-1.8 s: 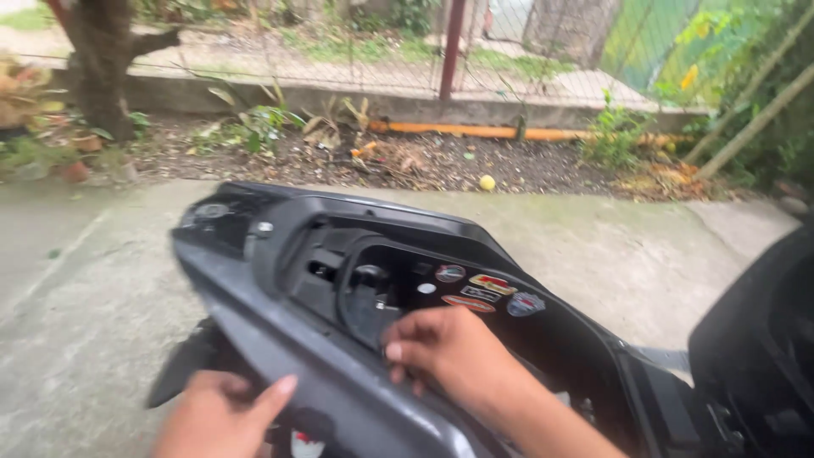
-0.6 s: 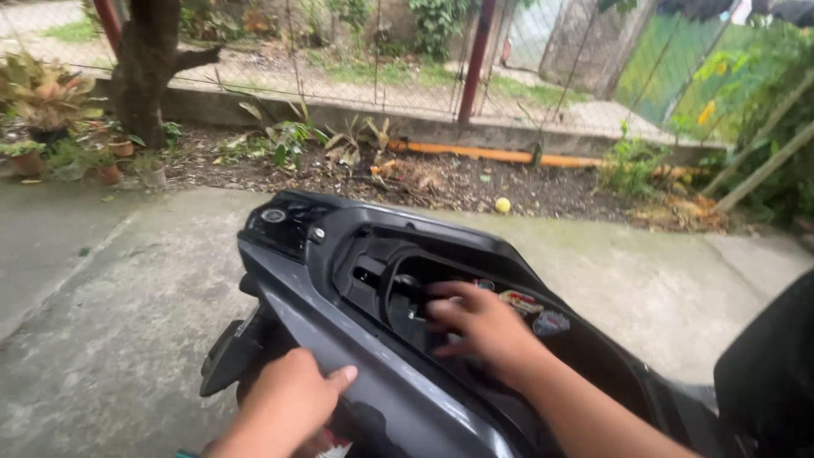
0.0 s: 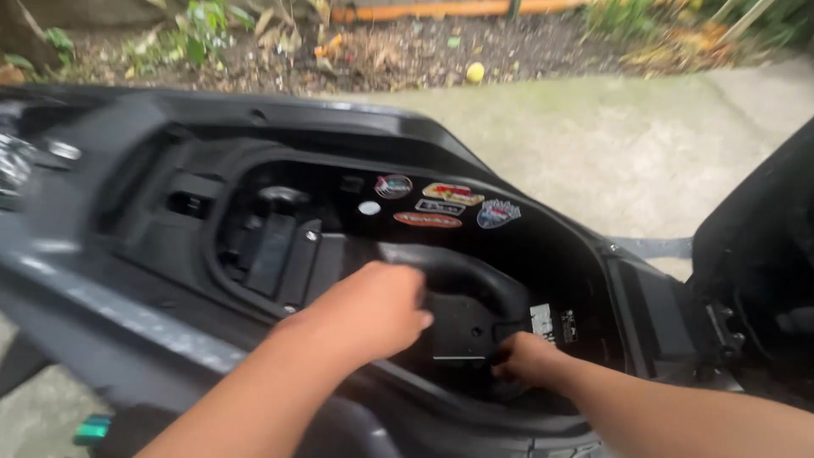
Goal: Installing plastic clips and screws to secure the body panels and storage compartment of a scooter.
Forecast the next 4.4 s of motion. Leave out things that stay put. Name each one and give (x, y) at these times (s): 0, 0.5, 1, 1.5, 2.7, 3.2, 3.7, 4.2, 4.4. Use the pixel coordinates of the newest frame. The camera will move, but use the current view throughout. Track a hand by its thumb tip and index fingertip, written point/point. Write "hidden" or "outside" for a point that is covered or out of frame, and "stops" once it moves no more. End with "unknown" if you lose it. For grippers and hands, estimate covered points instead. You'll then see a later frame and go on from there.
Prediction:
left hand: (427, 321)/(411, 314) (406, 321)/(389, 313) (404, 317)/(387, 311) (411, 318)/(391, 316) (467, 324)/(470, 276) (466, 296)/(457, 265) (442, 275)/(435, 244) (459, 340)/(461, 308) (454, 386)/(459, 355)
right hand: (496, 373)/(492, 362) (473, 360)/(478, 349) (495, 346)/(487, 342) (503, 339)/(493, 331) outside unknown

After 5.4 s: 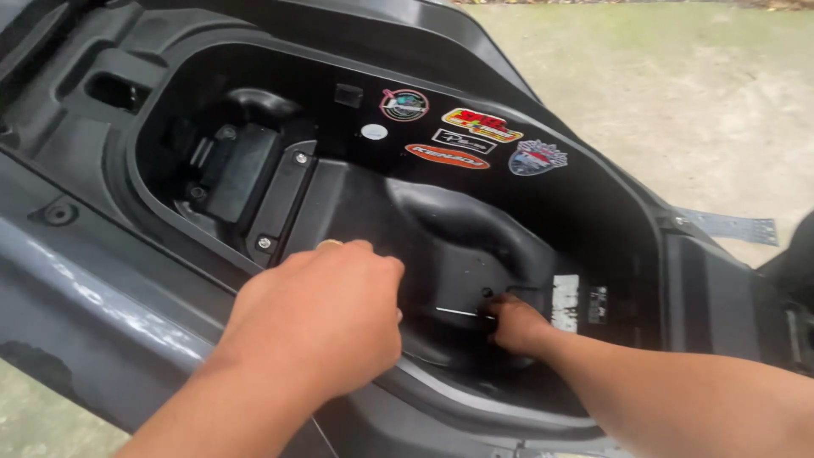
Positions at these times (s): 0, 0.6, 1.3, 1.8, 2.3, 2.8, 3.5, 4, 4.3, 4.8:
left hand: (381, 319)/(369, 315) (383, 311)/(365, 312) (388, 268)/(384, 246) outside unknown
right hand: (490, 340)/(484, 306) (513, 298)/(511, 288) (453, 241)/(452, 229) (90, 216)/(117, 203) outside outside outside outside outside unknown

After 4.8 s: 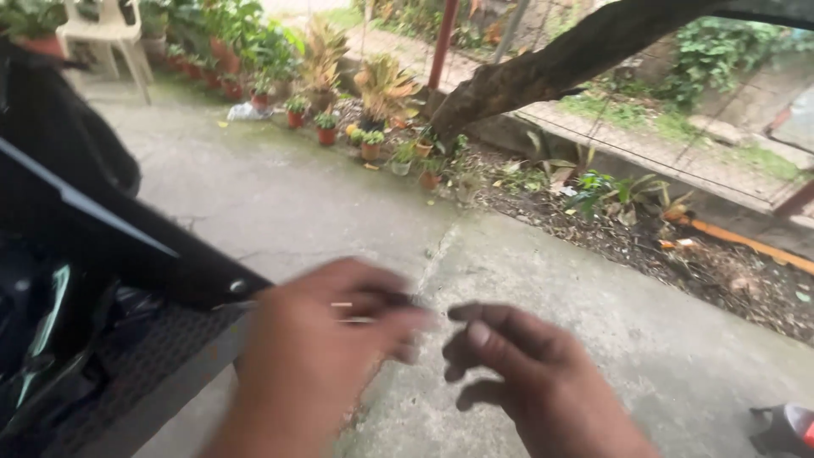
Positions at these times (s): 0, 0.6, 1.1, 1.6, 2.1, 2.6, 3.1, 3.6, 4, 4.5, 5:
small black plastic push clip: (417, 305) outside outside hidden hidden outside outside outside outside outside outside
left hand: (409, 312)/(397, 294) outside outside unknown
right hand: (482, 339)/(461, 327) outside outside unknown

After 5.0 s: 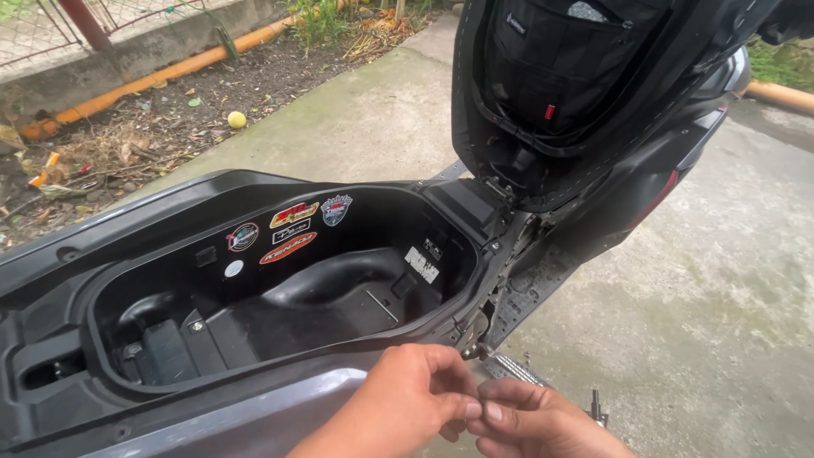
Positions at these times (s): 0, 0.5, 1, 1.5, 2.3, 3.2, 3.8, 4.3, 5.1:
small black plastic push clip: (481, 405) (473, 398) (461, 390) (467, 383) (481, 382) (486, 377) (481, 333) (455, 329) (455, 325)
left hand: (478, 409)/(474, 402) (464, 401)/(460, 392) (453, 391)/(449, 384) (460, 384)/(455, 379) (470, 387)/(468, 378) (474, 383)/(475, 373) (454, 401)/(418, 319) (448, 387)/(426, 336) (447, 388)/(420, 331)
right hand: (490, 398)/(479, 396) (487, 397)/(475, 384) (471, 386)/(459, 380) (480, 376)/(470, 375) (492, 379)/(475, 377) (490, 371)/(477, 369) (488, 336)/(483, 326) (458, 336)/(453, 327) (458, 335)/(457, 329)

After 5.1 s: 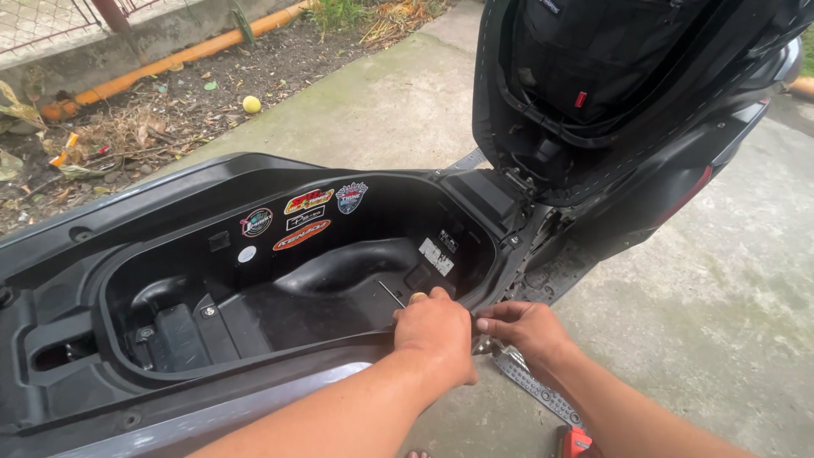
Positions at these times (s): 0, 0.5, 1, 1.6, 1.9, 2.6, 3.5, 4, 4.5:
small black plastic push clip: (477, 318) (474, 322) (475, 322) (474, 320) hidden hidden hidden hidden (491, 305)
right hand: (480, 328)/(478, 322) (480, 330)/(479, 322) (477, 330)/(475, 325) (476, 330)/(472, 327) (476, 320)/(473, 326) (477, 321)/(484, 321) (478, 328)/(480, 330) (477, 329)/(477, 322) (503, 304)/(494, 300)

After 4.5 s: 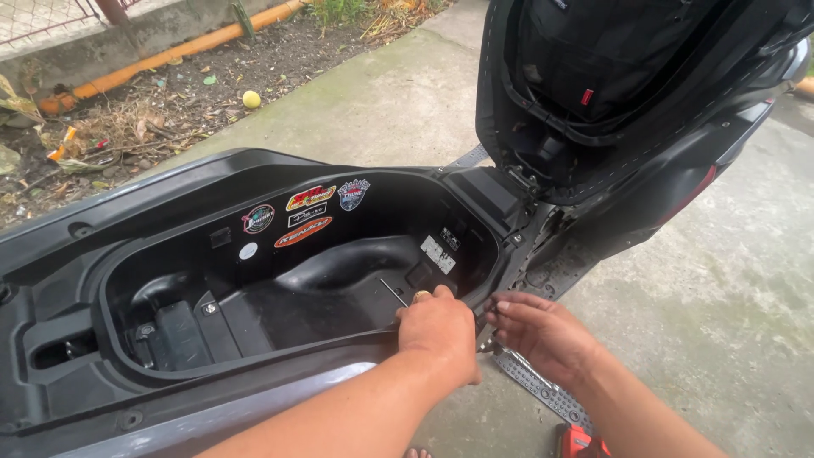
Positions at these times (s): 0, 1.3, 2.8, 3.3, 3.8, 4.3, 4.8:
right hand: (504, 306)/(494, 301) (490, 328)/(489, 314) (481, 337)/(477, 326) stops

